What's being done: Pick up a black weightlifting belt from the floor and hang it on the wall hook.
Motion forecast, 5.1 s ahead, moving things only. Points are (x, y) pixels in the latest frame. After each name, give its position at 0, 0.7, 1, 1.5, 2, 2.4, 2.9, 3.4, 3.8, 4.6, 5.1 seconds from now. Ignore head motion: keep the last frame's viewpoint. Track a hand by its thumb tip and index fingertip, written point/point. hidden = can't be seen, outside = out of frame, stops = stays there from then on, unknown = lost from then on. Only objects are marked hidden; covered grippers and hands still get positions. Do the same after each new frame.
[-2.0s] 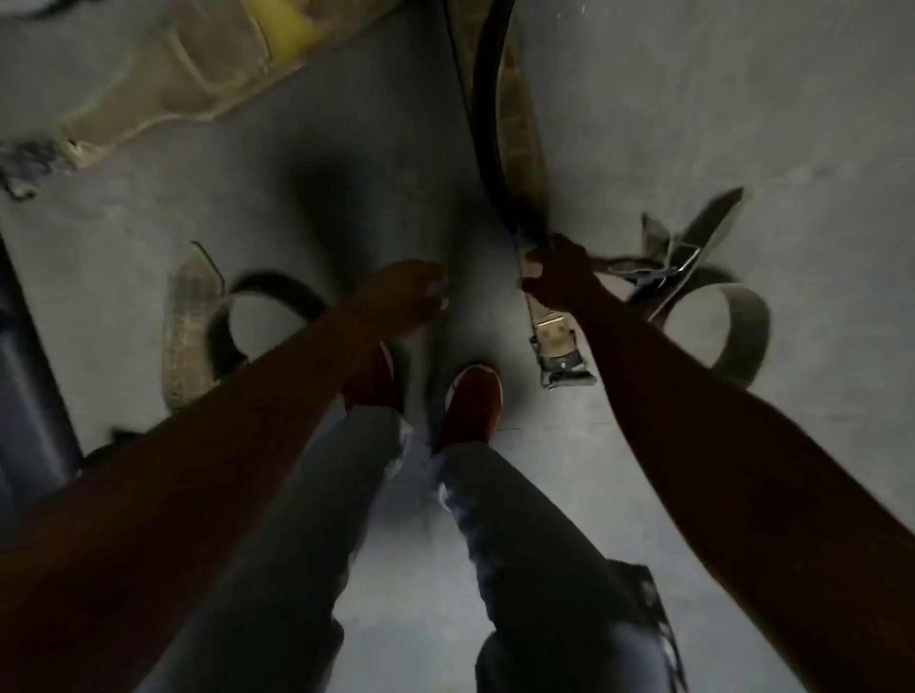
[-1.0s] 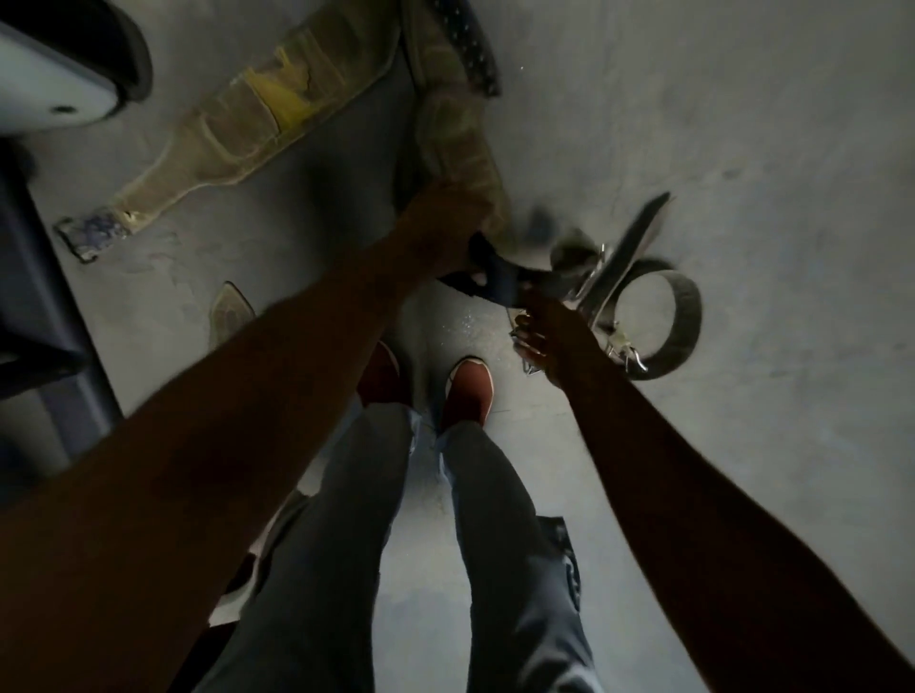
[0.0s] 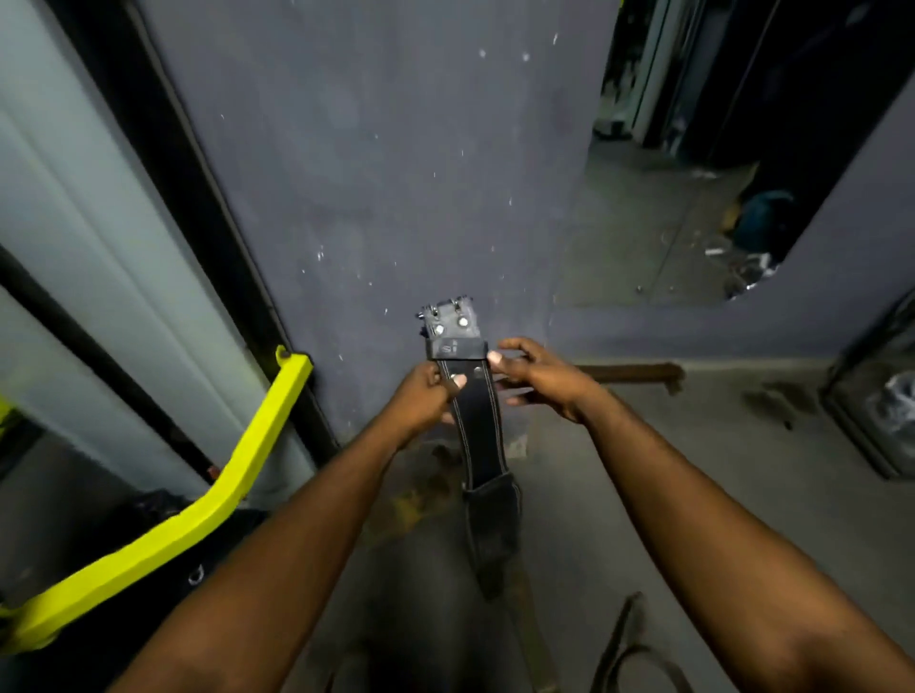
black USI weightlifting belt with logo loop: (493, 517) (382, 297) (397, 235) (411, 215) (406, 177) (417, 134) (417, 55) (397, 47) (386, 94) (384, 101) (411, 92)
left hand: (462, 379)/(471, 374) outside outside outside outside outside outside outside unknown
right hand: (488, 358)/(492, 350) outside outside outside outside (411, 33)/(408, 24) (414, 35)/(423, 37) (406, 140)/(418, 116) outside outside outside

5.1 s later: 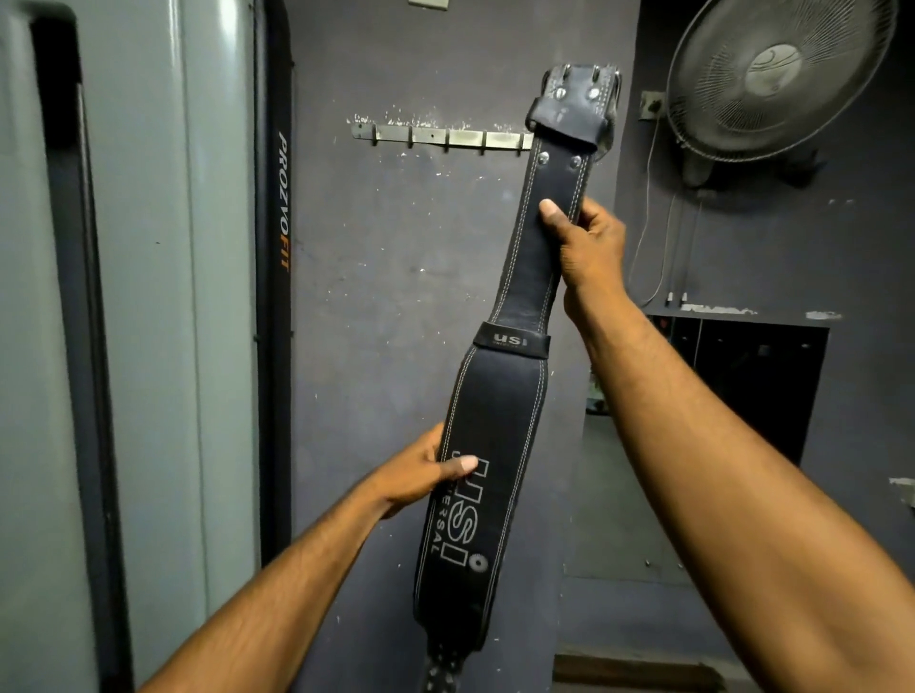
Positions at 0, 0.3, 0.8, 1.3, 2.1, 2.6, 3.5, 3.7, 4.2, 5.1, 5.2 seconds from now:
black USI weightlifting belt with logo loop: (489, 436) (484, 439) (481, 454) (512, 540) (494, 570) (469, 477) (512, 351) (510, 338) stops
left hand: (476, 455)/(477, 423) (465, 470)/(470, 445) (459, 520)/(465, 495) (489, 220)/(498, 240) (520, 320)/(504, 297) (492, 287)/(484, 265) (518, 173)/(516, 181) (517, 159)/(515, 160) (518, 214)/(511, 201) (503, 310)/(502, 297) (502, 311)/(501, 301)
right hand: (543, 210)/(546, 203) (540, 213)/(542, 206) (526, 235)/(525, 226) (502, 323)/(497, 310) (553, 304)/(547, 318) (517, 282)/(518, 274) (533, 168)/(536, 155) (532, 154)/(527, 144) (516, 206)/(527, 199) (509, 297)/(512, 297) (511, 300)/(514, 304)

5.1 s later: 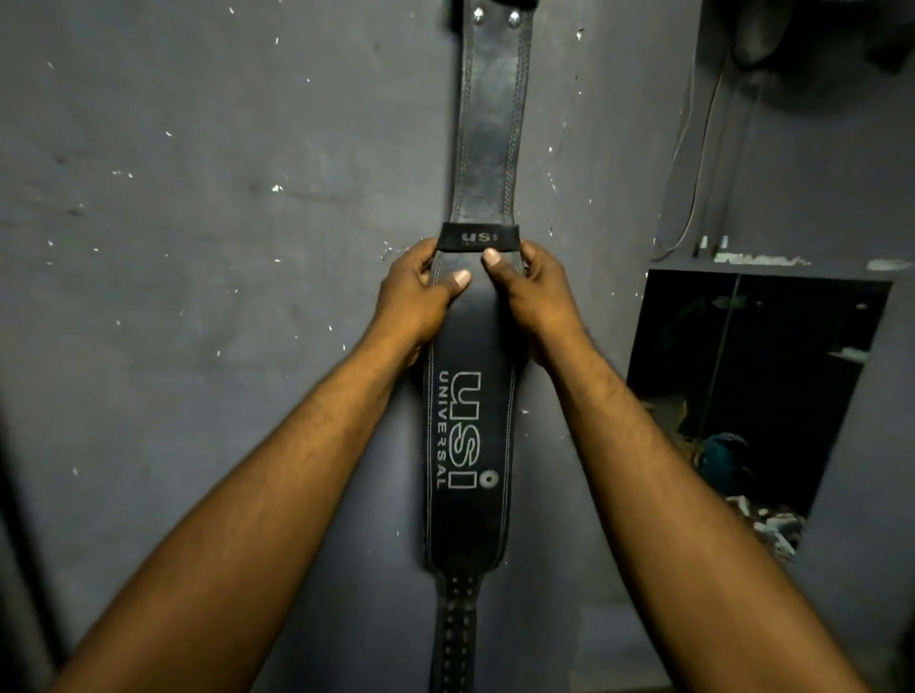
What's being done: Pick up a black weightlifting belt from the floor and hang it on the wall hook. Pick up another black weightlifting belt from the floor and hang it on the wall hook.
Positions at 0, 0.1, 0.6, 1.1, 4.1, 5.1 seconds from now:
black USI weightlifting belt with logo loop: (472, 350) (472, 349) (473, 358) (474, 388) hidden hidden
left hand: (467, 279)/(463, 248) (465, 282)/(460, 256) (457, 388)/(455, 367) (464, 485)/(458, 474) outside outside
right hand: (480, 248)/(483, 248) (484, 254)/(488, 263) (484, 360)/(495, 364) (477, 460)/(486, 456) outside outside

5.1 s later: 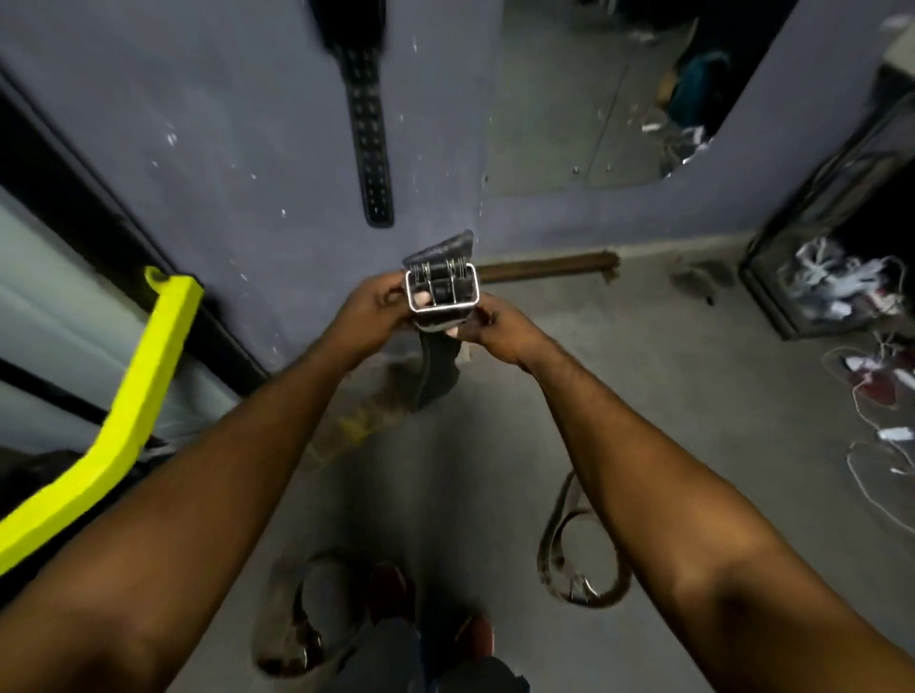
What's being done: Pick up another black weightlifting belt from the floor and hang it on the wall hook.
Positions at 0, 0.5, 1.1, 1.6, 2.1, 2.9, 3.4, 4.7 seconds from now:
black USI weightlifting belt with worn buckle loops: (437, 369) (361, 371) (275, 122) outside outside outside outside outside
left hand: (428, 298)/(432, 283) outside unknown
right hand: (454, 339)/(446, 308) outside outside outside outside outside unknown

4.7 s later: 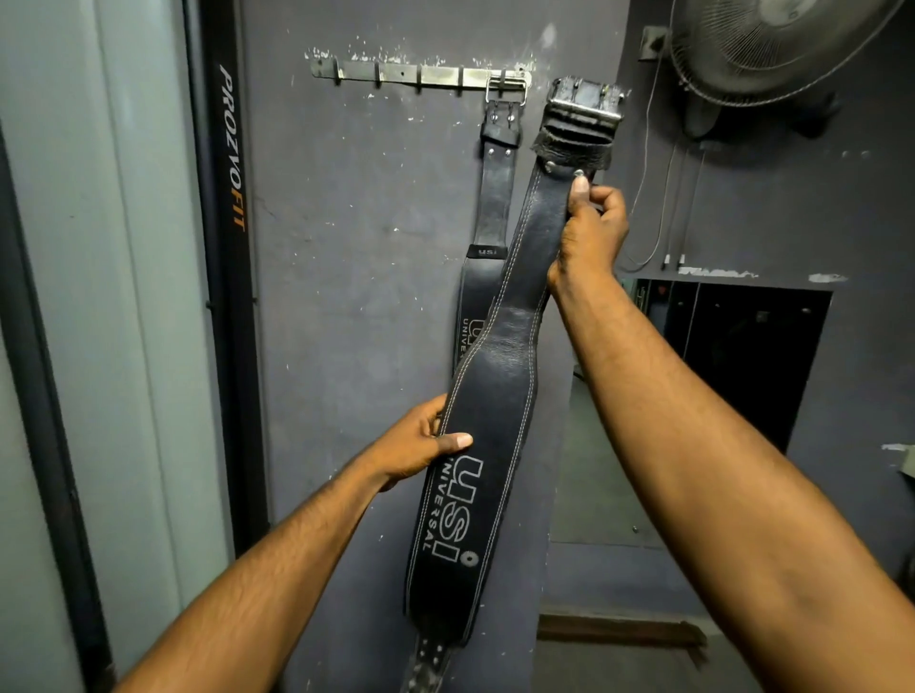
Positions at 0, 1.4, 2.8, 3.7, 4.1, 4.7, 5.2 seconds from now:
black USI weightlifting belt with worn buckle loops: (482, 429) (517, 527) (431, 325) (452, 305) stops
left hand: (468, 438)/(477, 403) (478, 186)/(485, 204) (439, 126)/(426, 95) (446, 173)/(450, 179) (450, 232)/(452, 222) (443, 271)/(446, 259) (436, 316)/(436, 316)
right hand: (572, 186)/(575, 204) (515, 309)/(519, 300) (447, 172)/(470, 109) (462, 190)/(476, 154) (450, 236)/(463, 223) (448, 275)/(456, 278) (448, 312)/(459, 323)

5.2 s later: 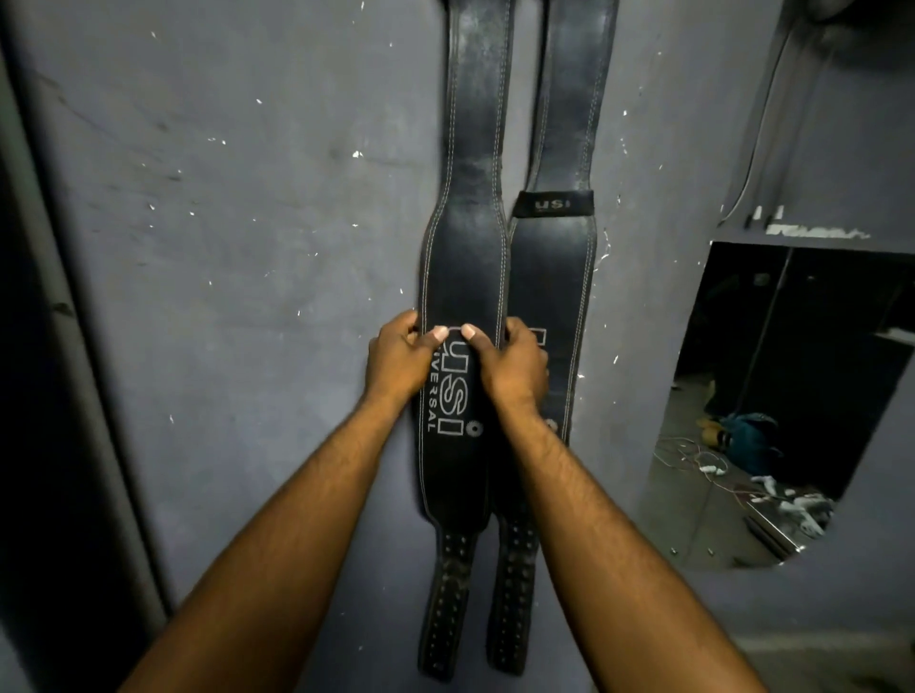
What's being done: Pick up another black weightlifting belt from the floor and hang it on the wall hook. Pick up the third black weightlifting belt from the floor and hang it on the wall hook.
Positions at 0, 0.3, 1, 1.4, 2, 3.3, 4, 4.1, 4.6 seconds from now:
black USI weightlifting belt with worn buckle loops: (463, 314) (461, 308) (465, 308) (464, 306) (452, 361) hidden hidden hidden hidden
left hand: (442, 328)/(442, 325) (441, 369)/(436, 365) (449, 447)/(440, 434) (445, 477)/(437, 480) outside outside outside outside outside
right hand: (467, 320)/(487, 339) (456, 365)/(474, 374) (456, 453)/(476, 457) (450, 488)/(471, 484) (471, 665)/(498, 670) outside outside outside outside

